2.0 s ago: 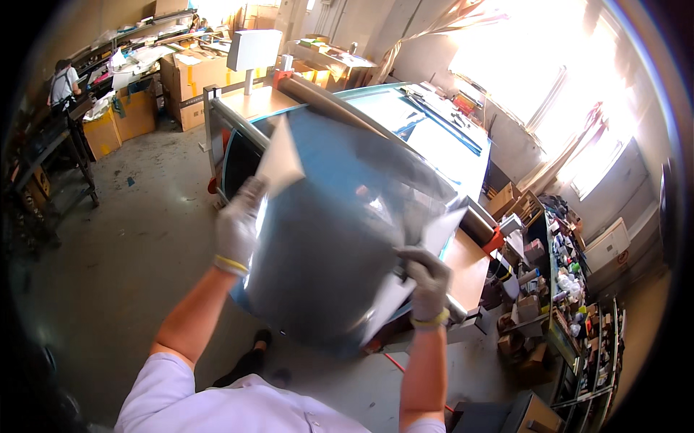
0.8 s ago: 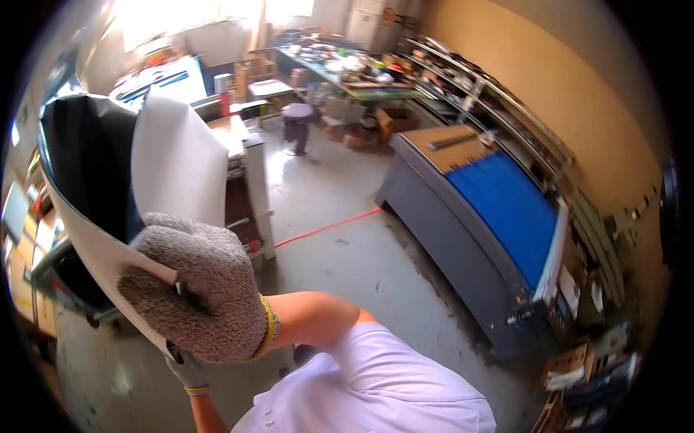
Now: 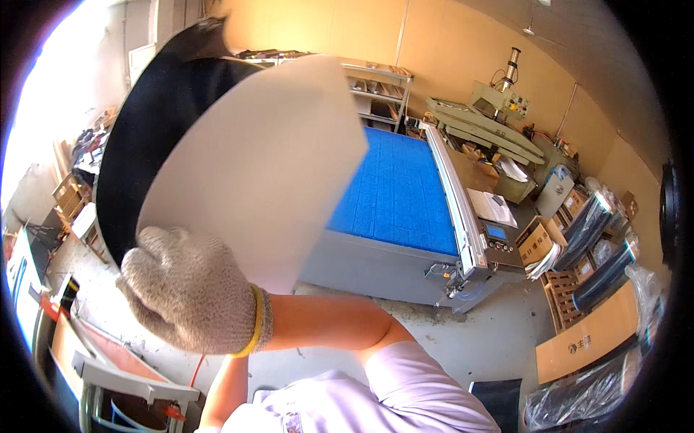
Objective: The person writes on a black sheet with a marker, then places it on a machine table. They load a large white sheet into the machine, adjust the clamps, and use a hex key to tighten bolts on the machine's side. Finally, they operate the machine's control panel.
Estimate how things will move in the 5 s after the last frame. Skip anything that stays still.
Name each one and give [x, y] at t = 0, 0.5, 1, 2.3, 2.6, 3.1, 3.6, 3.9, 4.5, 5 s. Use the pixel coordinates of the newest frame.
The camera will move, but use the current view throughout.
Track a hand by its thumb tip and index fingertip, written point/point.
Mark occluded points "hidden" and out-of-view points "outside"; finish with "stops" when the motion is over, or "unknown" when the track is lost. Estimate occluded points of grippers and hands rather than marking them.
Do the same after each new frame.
large black sheet with white backing: [233, 162] [351, 134] [344, 176] [362, 184] [367, 189] [370, 192] [367, 193] [369, 194] [359, 191] [367, 154]
left hand: [238, 300]/[235, 288] [314, 206]/[317, 203] [301, 177]/[301, 178] [265, 221]/[264, 220] [265, 218]/[264, 216] [278, 220]/[278, 222] [271, 226]/[272, 228] [268, 225]/[268, 228] [310, 212]/[307, 218] [330, 126]/[328, 124]
right hand: [131, 291]/[144, 276] [286, 117]/[291, 120] [318, 244]/[314, 247] [427, 224]/[438, 222] [429, 242]/[442, 240] [432, 254]/[445, 253] [428, 264]/[442, 260] [423, 270]/[438, 261] [418, 269]/[431, 254] [421, 245]/[422, 239]

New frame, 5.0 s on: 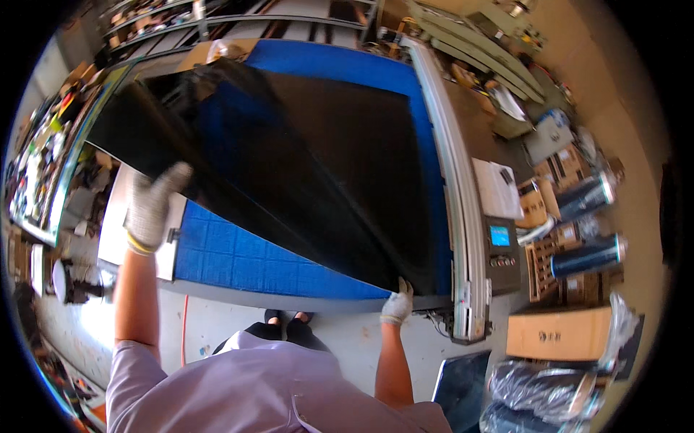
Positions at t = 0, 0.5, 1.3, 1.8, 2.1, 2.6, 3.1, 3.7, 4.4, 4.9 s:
large black sheet with white backing: [304, 162] [245, 147] [306, 88] [310, 119] [302, 114] [295, 113] [312, 147] [330, 180] [343, 187] [357, 179]
left hand: [183, 168]/[181, 152] [42, 113]/[54, 88] outside [187, 183]/[184, 178] [185, 167]/[184, 163] [157, 112]/[168, 115] [206, 213]/[210, 211] [206, 254]/[206, 246] [240, 254]/[248, 256] [253, 201]/[265, 209]
right hand: [399, 290]/[401, 278] [531, 220]/[531, 206] [458, 38]/[484, 31] [367, 189]/[378, 174] [374, 193]/[379, 195] [357, 164]/[347, 161] [329, 232]/[328, 230] [342, 271]/[341, 270] [395, 280]/[392, 281] [405, 266]/[405, 265]

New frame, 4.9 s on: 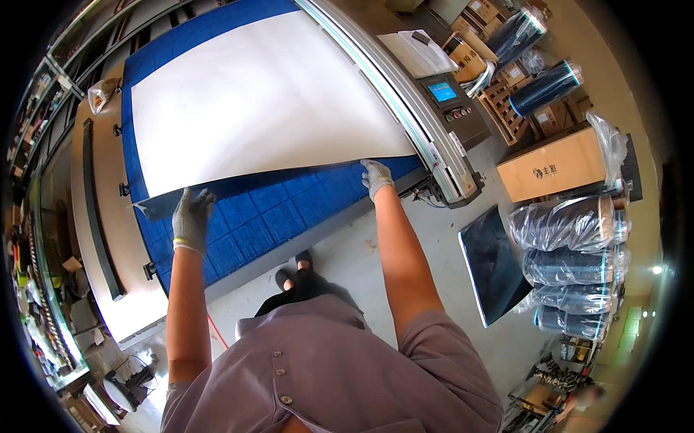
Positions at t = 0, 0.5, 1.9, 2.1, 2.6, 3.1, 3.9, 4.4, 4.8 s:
large black sheet with white backing: [266, 108] [270, 105] [251, 126] [247, 128] [269, 143] [272, 146] [234, 151] stops
left hand: [186, 190]/[202, 189] [197, 194]/[204, 188] [210, 279]/[210, 277] [208, 280]/[210, 280] [195, 288]/[198, 292] [191, 288]/[196, 294] [203, 285]/[209, 289] stops
right hand: [364, 161]/[363, 160] [386, 166]/[393, 164] [382, 177]/[381, 181] [382, 179]/[381, 184] [370, 187]/[371, 191] [367, 193]/[369, 196] [371, 201]/[379, 190] [376, 195]/[378, 185] [376, 195]/[381, 185]

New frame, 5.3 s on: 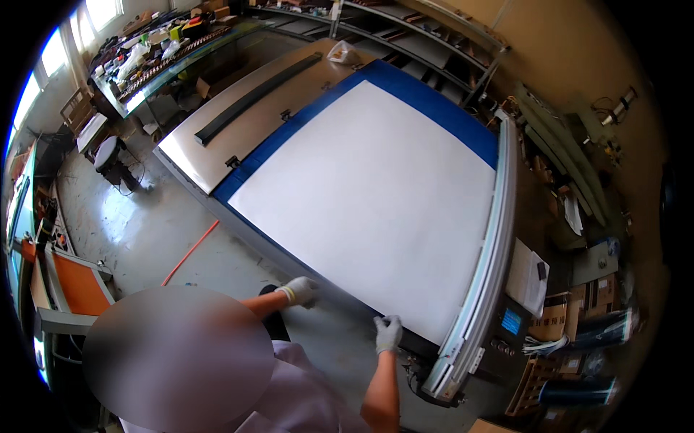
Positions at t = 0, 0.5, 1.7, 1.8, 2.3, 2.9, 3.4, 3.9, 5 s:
large black sheet with white backing: [374, 206] [391, 209] stops
hinged metal-framed machine guard: [497, 260] [496, 278] [553, 319] [559, 319] [576, 324] [564, 312] stops
metal hex key: hidden hidden hidden hidden hidden hidden [512, 341] [459, 358] [450, 360]
left hand: [321, 293]/[318, 297] [440, 401]/[449, 393] [465, 394]/[458, 393] [480, 379]/[475, 377] [487, 353]/[490, 342] [497, 318]/[500, 306] [516, 344]/[516, 337] [460, 357]/[459, 357] [453, 359]/[453, 360]
right hand: [377, 323]/[385, 324] [415, 412]/[413, 412] [494, 385]/[494, 384] [506, 384]/[505, 382] [521, 372]/[517, 371] [517, 317]/[514, 316] [528, 327]/[526, 325] [472, 361]/[468, 361] [459, 363]/[455, 365]

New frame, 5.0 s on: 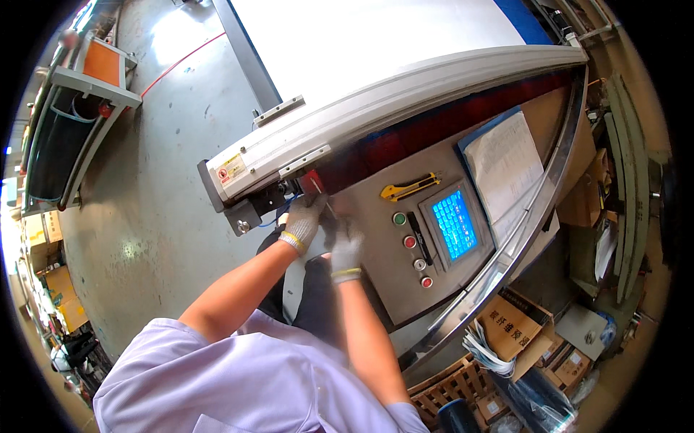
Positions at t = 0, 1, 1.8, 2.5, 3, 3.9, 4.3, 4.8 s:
metal hex key: [327, 204] [345, 190] [342, 187] [341, 186] [344, 198] [322, 223] [355, 230] hidden
left hand: [324, 195]/[328, 202] [340, 189]/[339, 194] [344, 182]/[342, 192] [343, 181]/[338, 188] [334, 182]/[341, 188] [306, 198]/[313, 207] [307, 194]/[310, 199] [284, 205]/[292, 208]
right hand: [336, 219]/[334, 221] [353, 212]/[344, 206] [355, 202]/[346, 206] [354, 205]/[345, 206] [347, 211]/[350, 211] [323, 215]/[318, 224] [309, 219]/[316, 214] [322, 180]/[321, 186]

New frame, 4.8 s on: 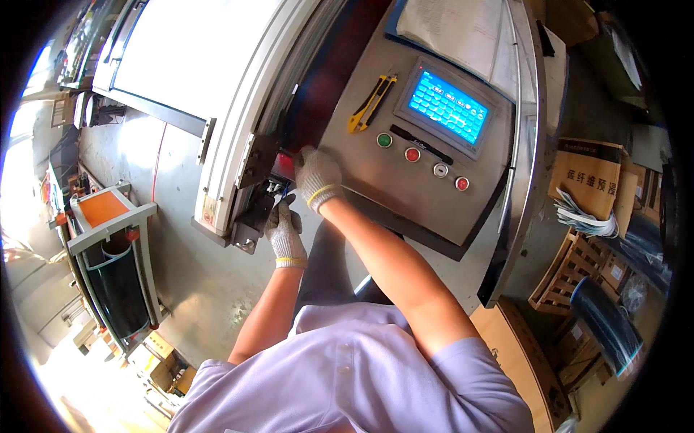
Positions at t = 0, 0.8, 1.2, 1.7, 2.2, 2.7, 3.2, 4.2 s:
small steel cutter blade: hidden hidden hidden hidden [396, 164] hidden hidden [535, 351]
left hand: [283, 202]/[293, 199] [291, 207]/[302, 207] [294, 212]/[304, 210] [285, 220]/[291, 213] [288, 178]/[285, 163] [276, 172]/[282, 160] [302, 189]/[318, 179] [520, 356]/[516, 355]
right hand: [299, 158]/[304, 163] [303, 169]/[310, 169] [300, 181]/[305, 174] [249, 197]/[261, 199] [380, 175]/[395, 185] [279, 123]/[288, 125] [288, 98]/[297, 100] [533, 362]/[533, 358]

